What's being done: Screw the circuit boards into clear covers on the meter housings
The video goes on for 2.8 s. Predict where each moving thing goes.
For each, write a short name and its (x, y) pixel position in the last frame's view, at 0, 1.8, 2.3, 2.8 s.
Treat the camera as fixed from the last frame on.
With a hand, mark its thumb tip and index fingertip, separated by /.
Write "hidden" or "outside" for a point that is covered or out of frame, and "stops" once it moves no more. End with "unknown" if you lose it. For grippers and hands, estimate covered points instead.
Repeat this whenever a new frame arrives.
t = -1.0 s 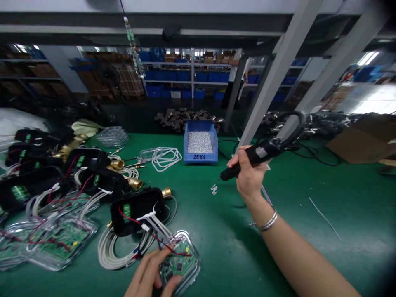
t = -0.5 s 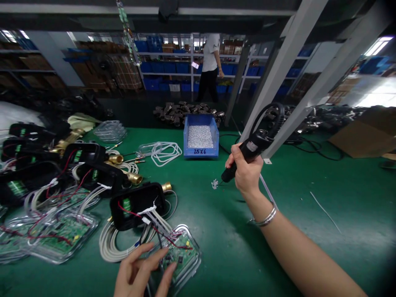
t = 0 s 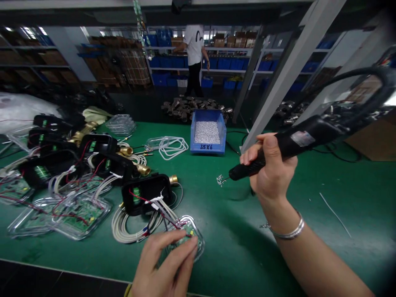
black electric screwdriver: (291, 144) hidden hidden (172, 257)
clear cover with circuit board: (185, 239) (175, 250) stops
left hand: (191, 242)/(201, 233) (179, 245)/(181, 247) (177, 260)/(162, 239) (176, 255)/(167, 238)

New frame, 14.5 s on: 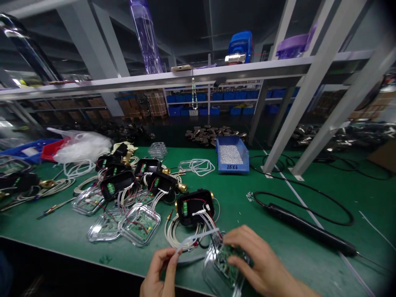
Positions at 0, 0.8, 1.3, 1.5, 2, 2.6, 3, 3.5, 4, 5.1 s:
clear cover with circuit board: (225, 266) (227, 250) stops
white rubber gasket: (198, 246) (200, 213) (198, 210) stops
left hand: (177, 256)/(174, 253) (190, 213)/(187, 207) (184, 204)/(182, 205) (183, 198)/(181, 201) (182, 197)/(178, 199) (187, 194)/(186, 193) (181, 204)/(180, 196) (186, 223)/(178, 196) (198, 217)/(175, 193) (208, 252)/(188, 226)
right hand: (228, 260)/(222, 245) (213, 199)/(212, 201) (206, 193)/(206, 194) (204, 190)/(204, 192) (203, 190)/(204, 189) (195, 194)/(196, 191) (206, 193)/(202, 191) (217, 217)/(205, 190) (212, 223)/(204, 190) (213, 192)/(212, 187)

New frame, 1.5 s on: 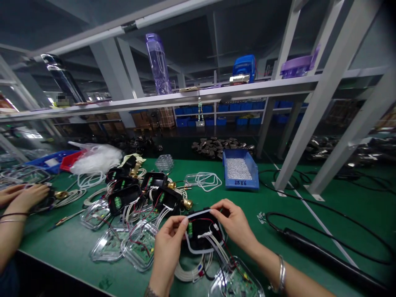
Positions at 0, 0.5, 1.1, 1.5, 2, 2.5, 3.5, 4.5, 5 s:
clear cover with circuit board: (236, 285) (236, 285) (236, 285) (236, 285) (236, 285) (236, 285) (236, 285) (231, 284) (239, 259)
left hand: (189, 220)/(187, 222) (188, 217)/(184, 219) (194, 214)/(193, 212) (187, 225)/(186, 215) (191, 247)/(184, 216) (205, 241)/(181, 212) (217, 288)/(194, 254) (191, 248)/(186, 227) (204, 230)/(212, 221)
right hand: (211, 211)/(211, 213) (210, 210)/(212, 208) (201, 214)/(203, 211) (213, 214)/(209, 210) (226, 243)/(212, 210) (220, 251)/(211, 209) (221, 213)/(220, 206) (234, 279)/(235, 267) (232, 270)/(245, 235)

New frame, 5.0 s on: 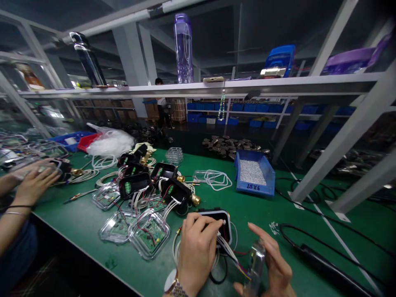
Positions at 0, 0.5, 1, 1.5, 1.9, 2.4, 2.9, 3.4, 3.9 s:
clear cover with circuit board: (255, 271) (240, 259) (225, 249) (247, 231) (231, 208) (219, 194) (215, 196) (213, 210) (216, 250)
left hand: (214, 231)/(225, 222) (234, 246)/(226, 225) (230, 251)/(231, 245) (214, 232)/(220, 224) (210, 228)/(216, 220) (216, 227)/(216, 223) (213, 226)/(213, 231) (214, 228)/(196, 203) (204, 227)/(202, 213)

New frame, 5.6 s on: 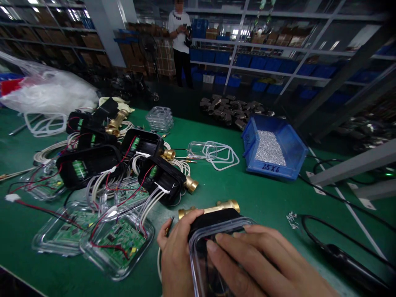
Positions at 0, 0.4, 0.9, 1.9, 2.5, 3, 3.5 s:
clear cover with circuit board: (224, 259) (207, 208) (208, 220) (205, 231) outside outside outside
black meter housing with cables: (217, 232) (208, 225) (208, 236) (205, 247) outside outside outside
white rubber gasket: (222, 252) (207, 215) (208, 224) (204, 234) hidden hidden hidden
left hand: (199, 239)/(199, 216) (213, 216)/(198, 192) (218, 246)/(196, 193) (195, 269)/(181, 218) outside/(219, 251) outside/(214, 244) outside
right hand: (239, 275)/(211, 251) (226, 212)/(196, 198) (212, 283)/(206, 197) (215, 210)/(218, 216) (293, 261)/(267, 250) outside outside

